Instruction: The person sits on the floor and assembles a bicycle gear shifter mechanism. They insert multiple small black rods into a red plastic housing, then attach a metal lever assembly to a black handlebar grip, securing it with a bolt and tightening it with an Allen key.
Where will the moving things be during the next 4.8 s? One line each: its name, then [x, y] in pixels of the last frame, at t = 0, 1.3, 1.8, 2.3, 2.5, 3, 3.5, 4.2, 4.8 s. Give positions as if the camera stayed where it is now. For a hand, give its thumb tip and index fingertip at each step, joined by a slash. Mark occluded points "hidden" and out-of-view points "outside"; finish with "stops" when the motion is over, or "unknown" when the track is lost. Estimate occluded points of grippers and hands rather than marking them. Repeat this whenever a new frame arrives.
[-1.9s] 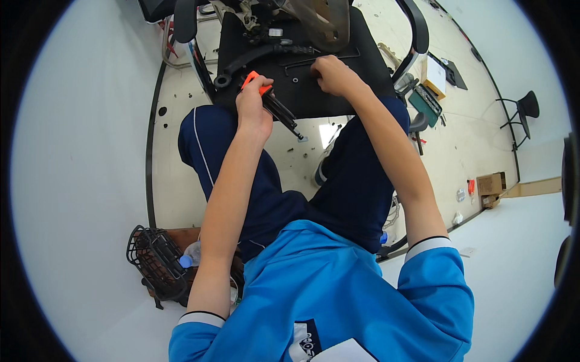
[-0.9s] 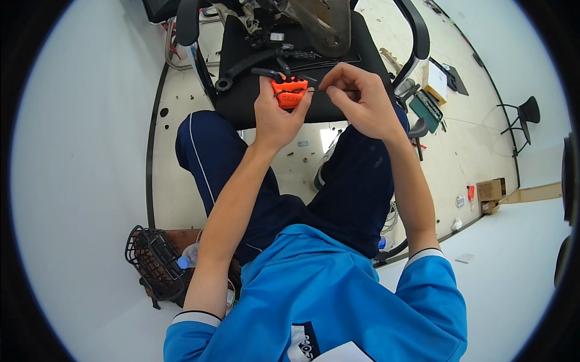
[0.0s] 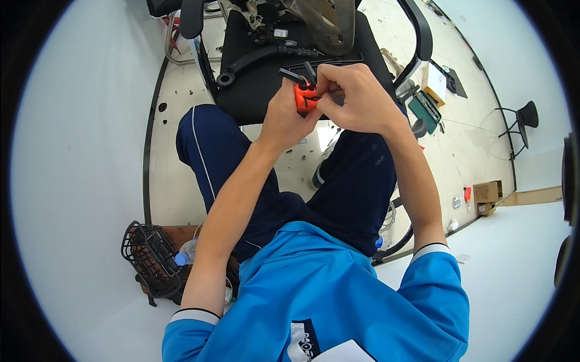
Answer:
right hand: [327, 98]/[329, 92] [310, 89]/[308, 79] [326, 97]/[321, 90] [319, 105]/[320, 96] [313, 106]/[317, 98] [327, 107]/[328, 96] [325, 117]/[326, 106] [323, 120]/[320, 108] [322, 108]/[322, 101]

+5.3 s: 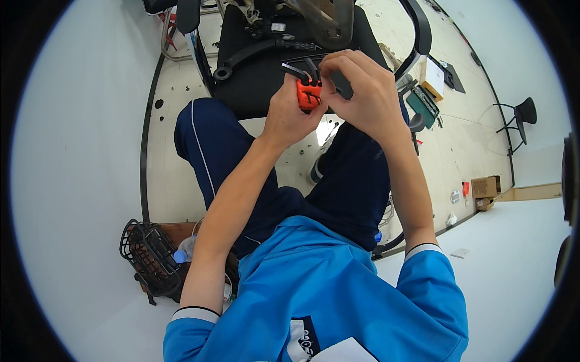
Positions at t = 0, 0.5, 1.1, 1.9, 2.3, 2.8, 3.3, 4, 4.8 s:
thin black hex key: hidden hidden hidden [334, 59] [330, 92] [330, 94] [329, 94] [304, 90] hidden
right hand: [327, 84]/[329, 76] [311, 97]/[309, 88] [319, 103]/[315, 94] [351, 59]/[351, 49] [365, 89]/[364, 81] [359, 92]/[358, 85] [363, 90]/[356, 82] [323, 105]/[319, 95] [319, 113]/[312, 91]

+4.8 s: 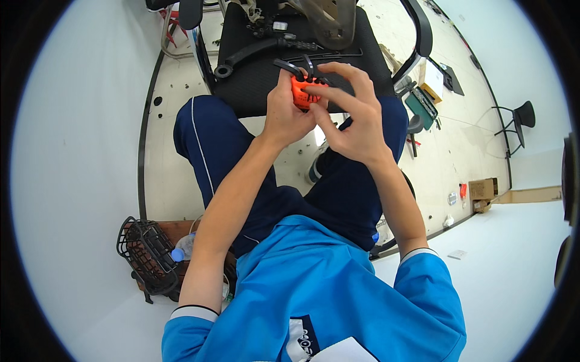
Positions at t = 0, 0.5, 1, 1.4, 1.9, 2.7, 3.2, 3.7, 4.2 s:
orange holder with hex key set: [306, 91] [307, 94] [313, 95] [311, 94] [310, 94] [305, 89] [308, 92] [309, 96] [292, 90]
thin black hex key: hidden hidden [341, 80] [343, 80] [339, 83] [321, 87] [313, 90] [327, 91] hidden
medium black hex key: [329, 54] [329, 54] [329, 54] [329, 54] [329, 54] [329, 54] [329, 54] [329, 54] [317, 54]
left hand: [329, 98]/[307, 77] [326, 100]/[308, 78] [328, 97]/[309, 77] [328, 97]/[307, 78] [326, 97]/[306, 78] [324, 97]/[303, 74] [326, 97]/[308, 77] [326, 102]/[307, 88] [311, 93]/[293, 84]
right hand: [321, 113]/[314, 91] [319, 102]/[321, 96] [369, 79]/[370, 74] [375, 78]/[375, 72] [367, 85]/[371, 78] [315, 108]/[311, 93] [326, 100]/[325, 90] [323, 98]/[326, 93] [330, 58]/[323, 55]

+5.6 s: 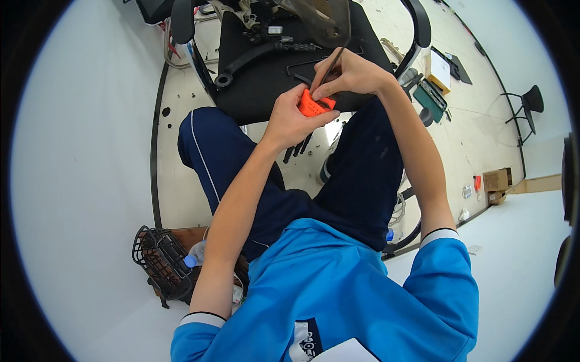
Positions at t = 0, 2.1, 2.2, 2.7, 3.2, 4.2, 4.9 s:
orange holder with hex key set: [314, 105] [281, 83] [283, 83] [307, 99] [310, 101] [307, 104] [302, 93]
medium black hex key: [330, 68] [295, 115] [297, 115] [306, 96] [316, 76] hidden hidden
long black hex key: [308, 62] [308, 62] [308, 62] [308, 62] [308, 62] [308, 62] [354, 52]
left hand: [333, 115]/[319, 102] [297, 73]/[286, 82] [302, 75]/[289, 82] [329, 104]/[307, 97] [328, 110]/[306, 106] [326, 110]/[302, 109] [324, 97]/[307, 85]
right hand: [314, 96]/[312, 91] [298, 141]/[295, 143] [300, 142]/[298, 144] [333, 111]/[333, 105] [334, 69]/[333, 65] [328, 61]/[322, 53] [351, 53]/[346, 52]

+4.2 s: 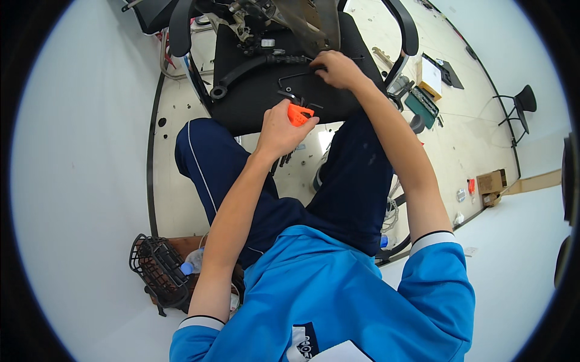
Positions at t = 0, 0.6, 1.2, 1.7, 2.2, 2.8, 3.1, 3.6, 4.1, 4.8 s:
orange holder with hex key set: [299, 115] [292, 105] [295, 107] [300, 111] [296, 114] [297, 118] [290, 109] [294, 107] [305, 115] [463, 175]
long black hex key: [304, 74] [344, 64] [339, 58] [321, 85] [303, 139] hidden hidden hidden hidden hidden
left hand: [318, 121]/[294, 120] [315, 108]/[299, 96] [317, 111]/[304, 96] [323, 116]/[309, 101] [320, 117]/[311, 103] [322, 121]/[314, 106] [308, 105]/[302, 97] [298, 93]/[301, 95] [284, 99]/[292, 98] [288, 111]/[293, 112]
right hand: [320, 72]/[314, 65] [340, 65]/[335, 64] [332, 67]/[330, 65] [330, 80]/[326, 72] [319, 103]/[309, 91] [302, 103]/[309, 95] [312, 105]/[310, 90] [292, 128]/[287, 141] [302, 139]/[323, 151] [445, 168]/[442, 172]

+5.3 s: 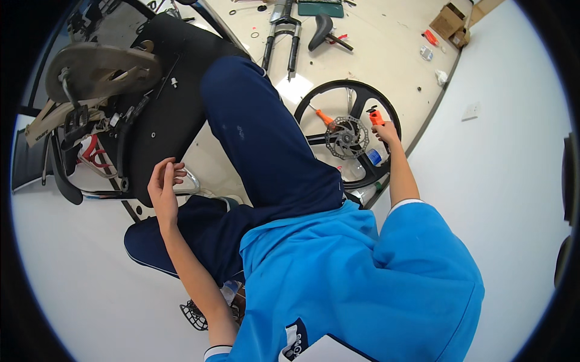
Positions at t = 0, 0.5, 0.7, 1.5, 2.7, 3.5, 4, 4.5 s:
orange holder with hex key set: [376, 119] [370, 133] [368, 135] [335, 157] stops
brake cable with black rubber boot: [141, 104] [141, 104] [141, 104] [141, 104] [141, 104] [140, 101] [148, 114] [147, 105]
left hand: [169, 164]/[174, 158] [175, 164]/[179, 159] [175, 164]/[180, 159] [157, 145]/[157, 143] [164, 96]/[165, 96] [144, 108]/[139, 108] [141, 132]/[144, 135] [141, 125]/[138, 131]
right hand: [371, 127]/[373, 130] [363, 138]/[372, 139] [369, 141]/[375, 140] [183, 72]/[177, 67] [138, 85]/[142, 83] [131, 91]/[135, 87] [188, 72]/[187, 67] [169, 91]/[181, 78]

